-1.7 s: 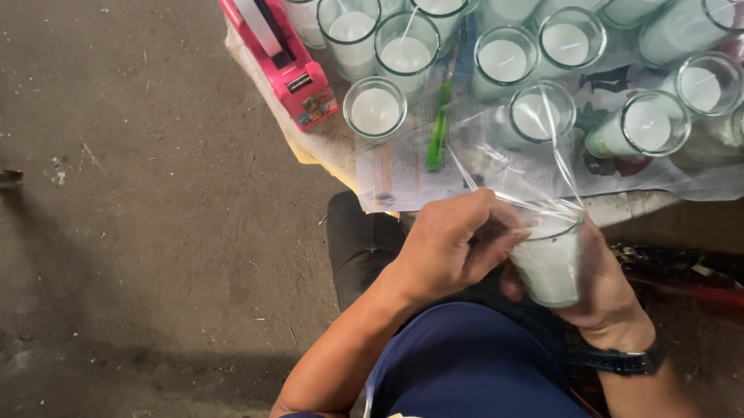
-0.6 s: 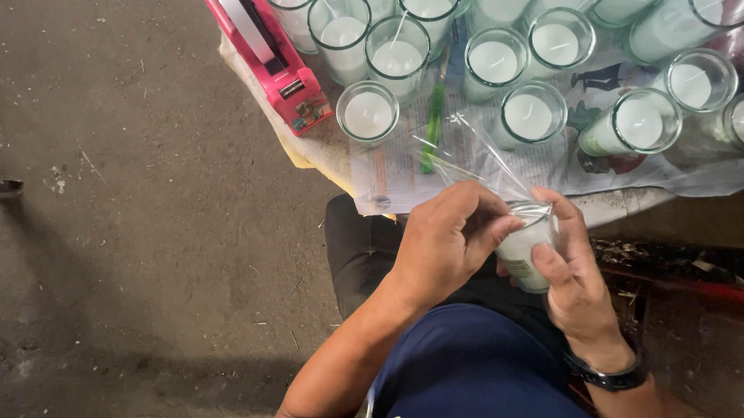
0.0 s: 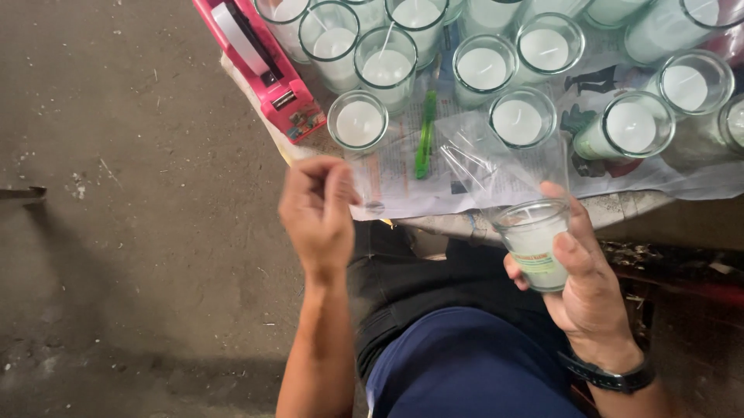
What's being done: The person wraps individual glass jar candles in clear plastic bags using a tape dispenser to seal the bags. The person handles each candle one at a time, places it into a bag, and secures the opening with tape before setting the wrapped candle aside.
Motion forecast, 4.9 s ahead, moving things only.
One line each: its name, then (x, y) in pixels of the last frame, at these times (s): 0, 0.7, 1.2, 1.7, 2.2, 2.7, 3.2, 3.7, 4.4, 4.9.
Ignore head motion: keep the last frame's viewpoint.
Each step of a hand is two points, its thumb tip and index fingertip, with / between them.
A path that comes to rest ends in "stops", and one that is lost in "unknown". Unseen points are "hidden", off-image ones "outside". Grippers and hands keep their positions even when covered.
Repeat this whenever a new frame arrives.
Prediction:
small glass jar candle with label: (536, 244) (543, 242) (553, 249) (522, 243) (519, 228) (515, 222) (539, 223) (532, 241) (530, 238) (513, 242)
clear plastic wrapper: (506, 172) (503, 163) (534, 171) (493, 167) (500, 151) (493, 148) (522, 152) (518, 159) (524, 152) (504, 157)
left hand: (342, 168)/(342, 169) (534, 229)/(518, 227) (297, 148)/(294, 154) (238, 88)/(247, 96) (271, 111)/(283, 121) (347, 206)/(359, 213) (516, 230)/(491, 236) (511, 241)/(467, 242) (476, 228)/(448, 236) (340, 181)/(333, 198)
right hand: (560, 238)/(543, 189) (545, 251)/(577, 182) (591, 244)/(528, 194) (531, 259)/(541, 183) (528, 237)/(535, 173) (520, 232)/(545, 163) (527, 247)/(592, 174) (554, 247)/(539, 184) (574, 243)/(531, 183) (538, 247)/(531, 186)

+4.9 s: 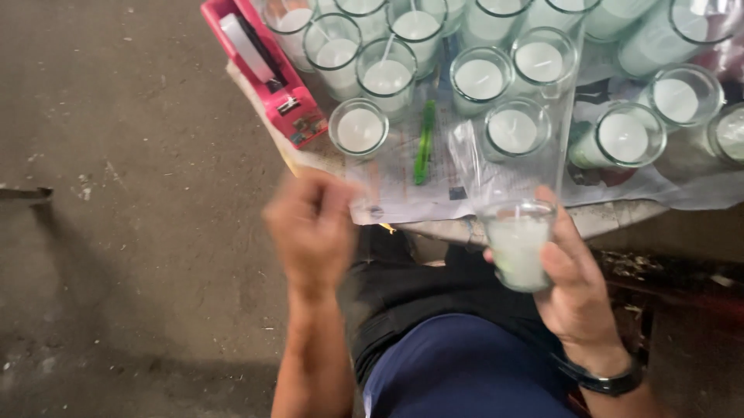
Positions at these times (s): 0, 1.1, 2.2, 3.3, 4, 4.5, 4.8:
small glass jar candle with label: (520, 245) (517, 244) (519, 237) (538, 236) (557, 245) (559, 244) (528, 255)
clear plastic wrapper: (511, 163) (509, 164) (514, 164) (539, 160) (551, 161) (554, 161) (518, 179)
left hand: (353, 182)/(346, 199) (302, 135)/(310, 140) (514, 277)/(495, 283) (511, 272)/(490, 265) (533, 271)/(479, 256) (539, 273)/(533, 263) (504, 246)/(493, 172)
right hand: (545, 250)/(538, 191) (554, 234)/(493, 204) (578, 236)/(523, 194) (555, 260)/(546, 195) (586, 268)/(527, 219) (606, 255)/(524, 218) (575, 254)/(499, 258)

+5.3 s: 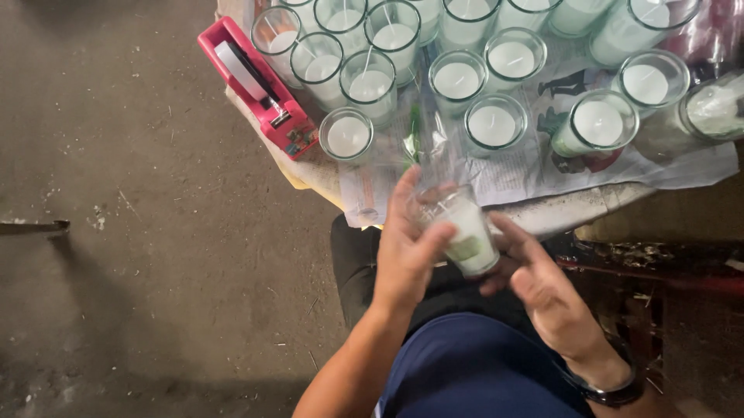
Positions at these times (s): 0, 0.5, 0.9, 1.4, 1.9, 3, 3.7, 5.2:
small glass jar candle with label: (463, 230) (466, 256) (478, 258) (457, 256) (461, 248) (472, 246) (456, 227) (578, 39)
clear plastic wrapper: (432, 157) (458, 234) (484, 246) (418, 225) (419, 216) (426, 228) (418, 219) (583, 26)
left hand: (451, 223)/(422, 169) (442, 223)/(439, 212) (439, 265)/(448, 251) (430, 258)/(425, 184) (422, 190)/(419, 195) (451, 269)/(435, 185) (448, 257)/(428, 165) (592, 60)/(586, 43)
right hand: (512, 272)/(488, 219) (494, 282)/(455, 258) (503, 253)/(466, 230) (499, 260)/(463, 242) (518, 260)/(475, 251) (484, 279)/(492, 226) (481, 303)/(483, 272) (526, 259)/(510, 252)

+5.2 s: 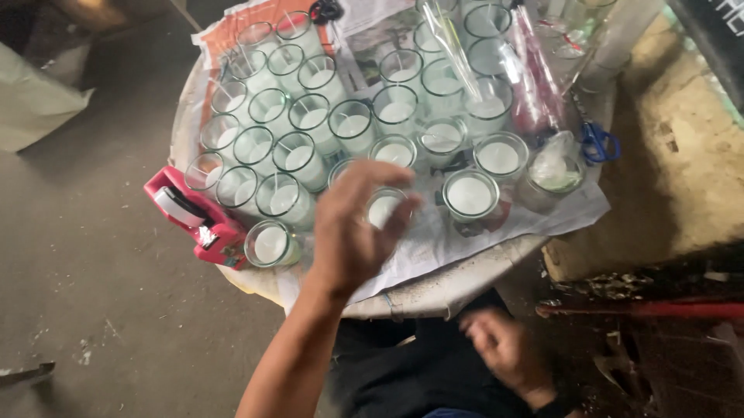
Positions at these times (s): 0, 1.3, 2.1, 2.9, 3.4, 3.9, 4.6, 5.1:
clear plastic wrapper: hidden (471, 343) (449, 339) (387, 363) (292, 386) (302, 346) (385, 330) (393, 336)
spare clear plastic sheets: hidden (481, 331) (462, 321) (496, 320) (480, 230) hidden hidden hidden
left hand: (411, 187)/(403, 176) (433, 298)/(438, 296) (439, 366)/(418, 355) (301, 346)/(309, 336) (216, 380)/(229, 374) (243, 382)/(254, 378) (355, 338)/(353, 288) (335, 318)/(341, 316)
right hand: (475, 328)/(462, 323) (543, 371)/(482, 273) (453, 345)/(434, 305) (492, 316)/(471, 300) (506, 149)/(484, 181) unknown

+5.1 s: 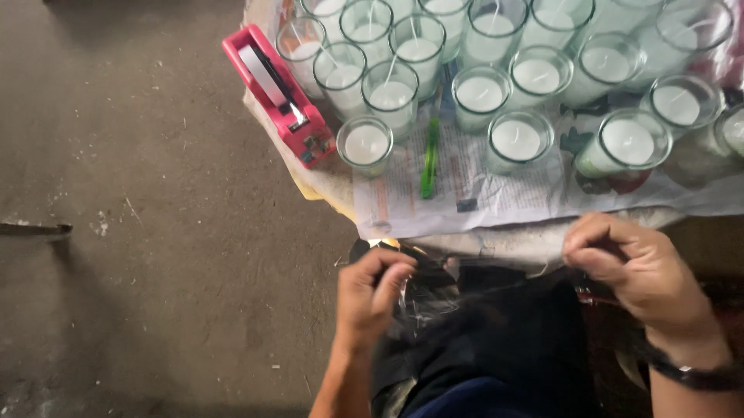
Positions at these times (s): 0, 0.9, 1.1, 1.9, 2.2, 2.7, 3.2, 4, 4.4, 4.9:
small glass jar candle with label: (518, 140) (518, 140) (518, 140) (518, 140) (518, 140) (518, 140) (499, 117) (478, 251) stops
clear plastic wrapper: (477, 302) (258, 275) (317, 307) (480, 286) (436, 268) (455, 268) (397, 271) (407, 271) (392, 263) (394, 258)
left hand: (409, 266)/(414, 265) (242, 311)/(256, 310) (266, 317)/(285, 314) (411, 296)/(402, 286) (333, 286)/(347, 229) (392, 252)/(411, 245) (374, 261)/(389, 272) (352, 229)/(359, 244) (337, 229)/(346, 242) (331, 227)/(339, 241)

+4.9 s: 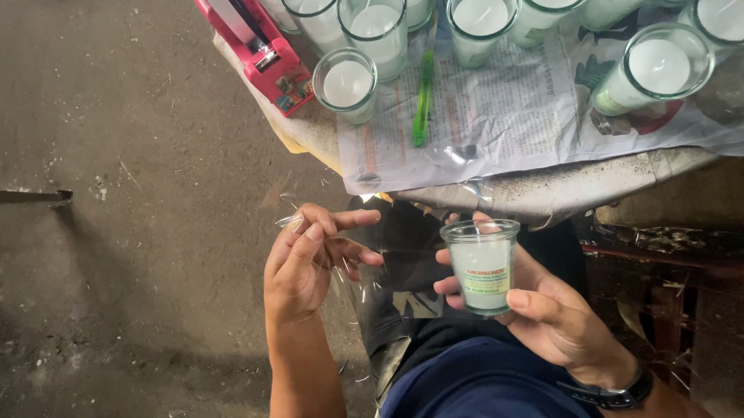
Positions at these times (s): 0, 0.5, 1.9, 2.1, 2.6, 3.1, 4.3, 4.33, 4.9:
small glass jar candle with label: (482, 266) (483, 264) (474, 308) (465, 307) (464, 311) (477, 306) (492, 324) (490, 322) (522, 289)
clear plastic wrapper: (389, 261) (389, 260) (445, 296) (441, 296) (440, 297) (411, 270) (430, 298) (431, 298) (486, 284)
left hand: (319, 226)/(329, 240) (319, 224)/(329, 238) (209, 44)/(226, 50) (216, 69)/(235, 76) (252, 123)/(258, 120) (485, 351)/(498, 352) (543, 398)/(496, 281) (544, 400)/(494, 278) (373, 357)/(361, 282)
right hand: (510, 298)/(473, 221) (505, 291)/(476, 218) (496, 339)/(467, 262) (488, 336)/(458, 262) (488, 340)/(449, 263) (491, 326)/(454, 293) (485, 347)/(463, 267) (485, 346)/(463, 267) (549, 326)/(506, 245)

